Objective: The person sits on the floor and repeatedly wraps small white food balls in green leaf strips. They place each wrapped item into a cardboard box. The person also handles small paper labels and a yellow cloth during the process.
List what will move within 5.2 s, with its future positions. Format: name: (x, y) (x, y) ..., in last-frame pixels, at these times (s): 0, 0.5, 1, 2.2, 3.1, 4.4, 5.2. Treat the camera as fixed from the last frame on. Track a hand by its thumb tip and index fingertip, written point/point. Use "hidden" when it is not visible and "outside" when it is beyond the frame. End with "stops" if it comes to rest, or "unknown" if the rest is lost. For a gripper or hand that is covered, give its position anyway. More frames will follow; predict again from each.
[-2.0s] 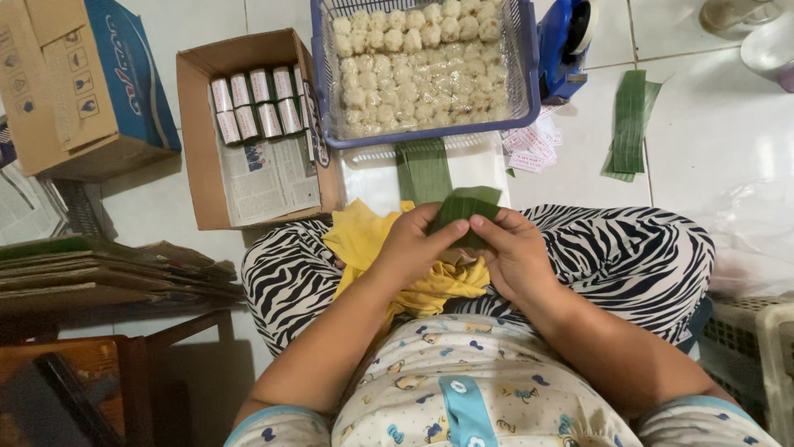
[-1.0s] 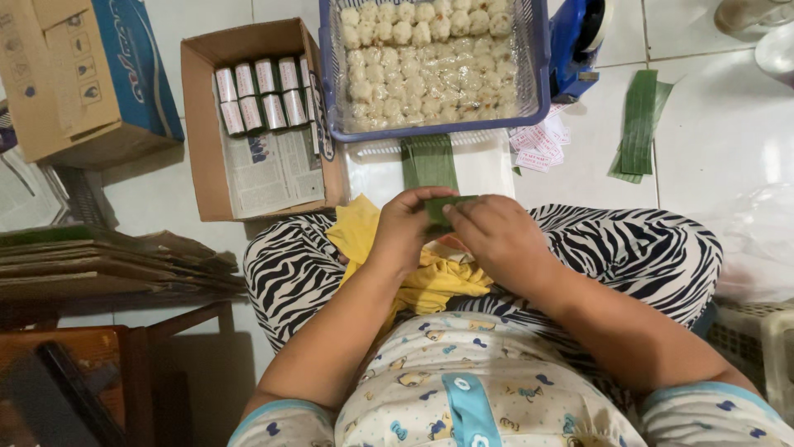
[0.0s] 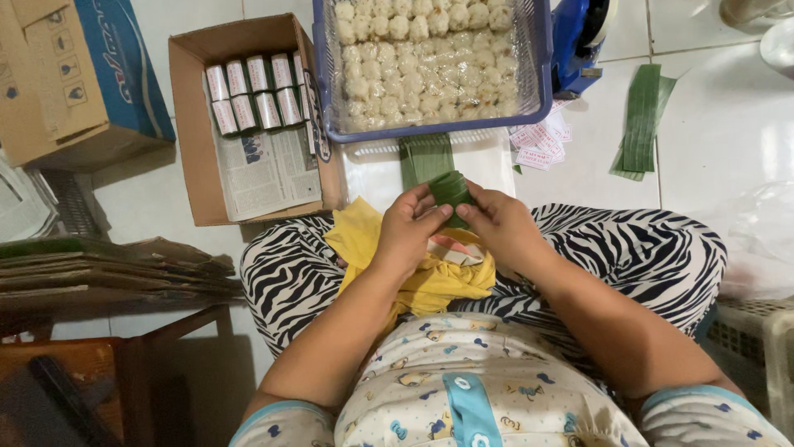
green leaf-wrapped packet: (450, 195) (475, 196) (473, 198) (462, 195) (427, 191) (435, 190) (429, 185)
small printed paper label: hidden hidden hidden hidden hidden (464, 188) (439, 183)
clear plastic film: hidden (388, 194) (383, 202) (460, 202) (437, 187) (435, 191) (430, 187)
left hand: (448, 212)/(443, 186) (391, 175)/(361, 171) (382, 175)/(376, 173) (455, 198)/(450, 181) (426, 190)/(416, 169) (436, 197)/(417, 158) (437, 191)/(411, 147)
right hand: (463, 213)/(458, 186) (486, 203)/(484, 185) (481, 202)/(479, 188) (473, 204)/(465, 193) (532, 159)/(532, 141) (474, 185)/(476, 183) (454, 188)/(455, 188)

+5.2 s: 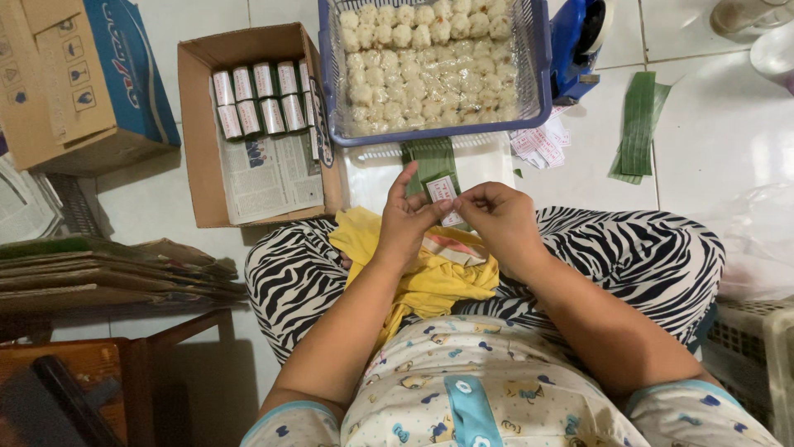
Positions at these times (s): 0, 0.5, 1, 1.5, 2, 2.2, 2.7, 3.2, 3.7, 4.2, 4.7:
green leaf-wrapped packet: (434, 201) (438, 200) (451, 210) (449, 208) (449, 212) (450, 209) (448, 210) (445, 200) (451, 189) (448, 182) (446, 172)
small printed paper label: (444, 199) (442, 204) (454, 215) (450, 214) (451, 214) (453, 209) hidden hidden hidden hidden hidden
clear plastic film: (435, 202) (438, 201) (451, 212) (449, 210) (450, 212) (452, 209) (444, 210) (445, 200) hidden hidden hidden
left hand: (442, 206)/(417, 165) (446, 210)/(431, 171) (452, 215)/(447, 198) (448, 211)/(442, 189) (443, 209)/(444, 200) (438, 205)/(439, 194) (447, 226)/(440, 200) (447, 207)/(436, 183) (446, 194)/(432, 159) (444, 189)/(430, 153) (441, 176)/(427, 145)
right hand: (459, 203)/(460, 203) (462, 208)/(455, 186) (518, 186)/(496, 141) (465, 204)/(463, 188) (463, 206)/(475, 174) (453, 232)/(465, 209) (462, 222)/(459, 198) (491, 184)/(491, 157) (599, 56)/(595, 66) (601, 64)/(597, 64) (582, 95)/(596, 98)

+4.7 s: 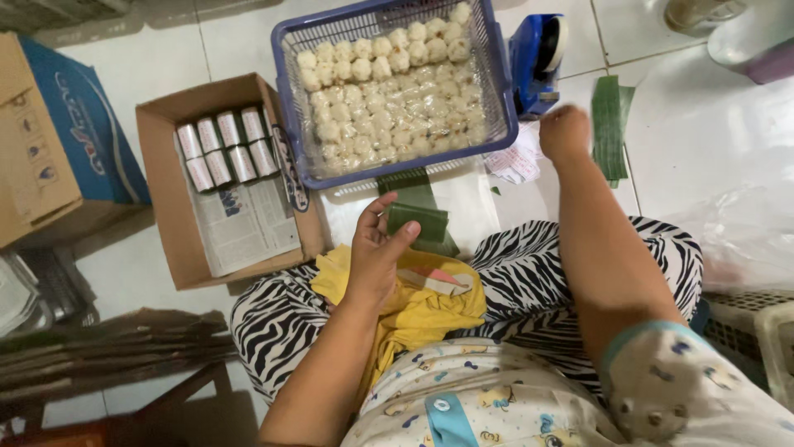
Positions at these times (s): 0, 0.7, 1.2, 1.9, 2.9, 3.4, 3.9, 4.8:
green leaf-wrapped packet: (417, 222) (419, 246) (410, 248) (395, 267) (406, 267) (252, 190) (266, 184) (267, 184)
small printed paper label: hidden hidden hidden hidden (404, 265) (251, 188) (265, 183) (266, 184)
left hand: (412, 228)/(395, 197) (417, 262)/(409, 237) (410, 266)/(394, 246) (400, 280)/(391, 261) (406, 292)/(402, 239) (271, 188)/(241, 186) (271, 176)/(251, 181) (285, 173)/(268, 166)
right hand: (542, 120)/(556, 120) (433, 252)/(436, 187) (451, 247)/(444, 230) (419, 263)/(419, 234) (420, 292)/(407, 233) (441, 236)/(437, 200) (459, 200)/(474, 180) (460, 181)/(457, 184)

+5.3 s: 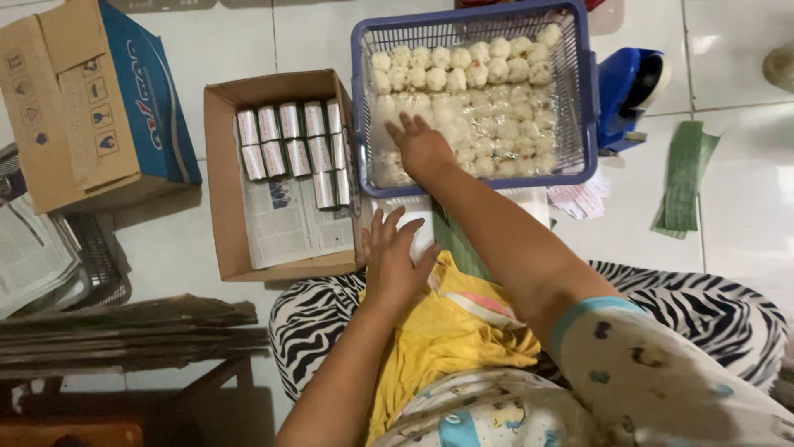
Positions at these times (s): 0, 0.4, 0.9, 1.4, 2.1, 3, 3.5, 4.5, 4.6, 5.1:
white rice ball: hidden (388, 139) (458, 227) (496, 278) (496, 275) (514, 296) (517, 298) (501, 298) (496, 295) (539, 217)
translucent wrapping sheet: (419, 124) (404, 147) (466, 242) (513, 294) (502, 287) (518, 294) (526, 300) (501, 298) (496, 295) (539, 221)
left hand: (436, 251)/(419, 224) (431, 245)/(416, 219) (417, 227)/(443, 202) (468, 248)/(495, 237) (462, 256)/(496, 241) (532, 311)/(527, 280) (530, 308)/(523, 286) (489, 282)/(507, 267) (484, 277)/(502, 264) (477, 226)/(441, 214)
right hand: (407, 145)/(387, 121) (388, 148)/(386, 134) (471, 218)/(437, 181) (501, 289)/(515, 202) (557, 350)/(532, 335) (547, 299)/(547, 265) (543, 295)/(543, 283) (539, 334)/(531, 312) (534, 332)/(531, 307) (552, 211)/(542, 198)

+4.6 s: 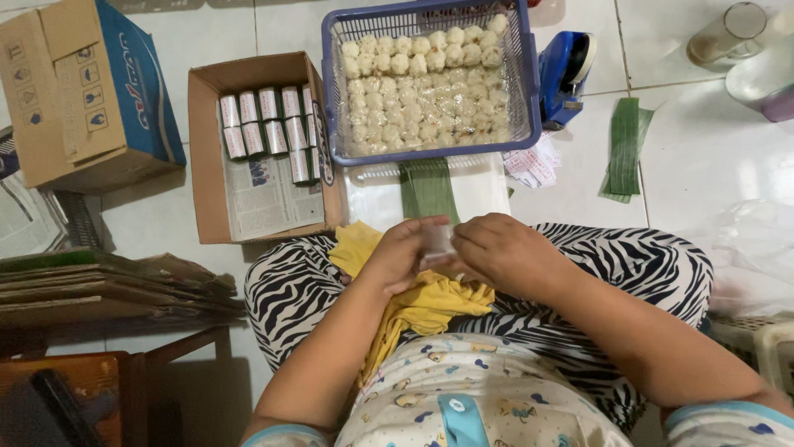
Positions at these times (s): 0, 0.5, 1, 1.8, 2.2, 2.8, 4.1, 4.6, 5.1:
white rice ball: (438, 242) (486, 186) (483, 181) (458, 202) (453, 203) (451, 206) hidden hidden hidden
translucent wrapping sheet: (438, 242) (486, 190) (483, 180) (459, 208) (453, 201) (452, 203) hidden hidden hidden
green leaf strip wrapper: (427, 189) (438, 203) (439, 202) (456, 208) (456, 211) (453, 219) (472, 226) (469, 225) (447, 222)
left hand: (432, 234)/(449, 223) (436, 201)/(404, 192) (435, 199)/(409, 197) (442, 200)/(452, 196) (457, 207)/(457, 195) (448, 198)/(453, 187) (464, 231)/(470, 225) (458, 232)/(463, 221) (432, 217)/(443, 204)
right hand: (463, 264)/(459, 242) (495, 179)/(489, 170) (492, 178)/(487, 164) (464, 207)/(468, 189) (466, 207)/(470, 195) (490, 226)/(453, 209) (484, 229)/(481, 222) (478, 230)/(481, 196) (438, 258)/(444, 227)

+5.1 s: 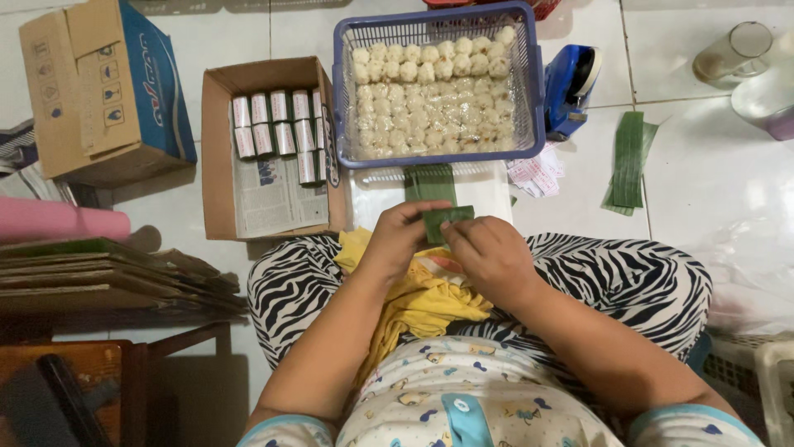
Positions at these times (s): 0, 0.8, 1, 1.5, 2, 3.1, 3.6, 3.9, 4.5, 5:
green leaf strip wrapper: (448, 223) (452, 213) (449, 209) (470, 197) (469, 196) (452, 215) (449, 214) (430, 219) stops
clear plastic film: hidden hidden hidden (388, 211) (381, 216) (452, 219) (449, 216) (435, 220) stops
left hand: (434, 220)/(446, 207) (434, 225)/(442, 200) (446, 233)/(449, 196) (392, 195)/(365, 190) (373, 188)/(364, 187) (450, 223)/(440, 207) (449, 226)/(449, 208) (436, 220)/(424, 196) stops
right hand: (438, 258)/(445, 227) (462, 232)/(463, 204) (461, 223)/(456, 200) (482, 203)/(476, 191) (479, 200)/(474, 189) (467, 221)/(457, 212) (464, 224)/(456, 211) (493, 210)/(503, 192) (530, 169)/(550, 172) (554, 169)/(558, 165)

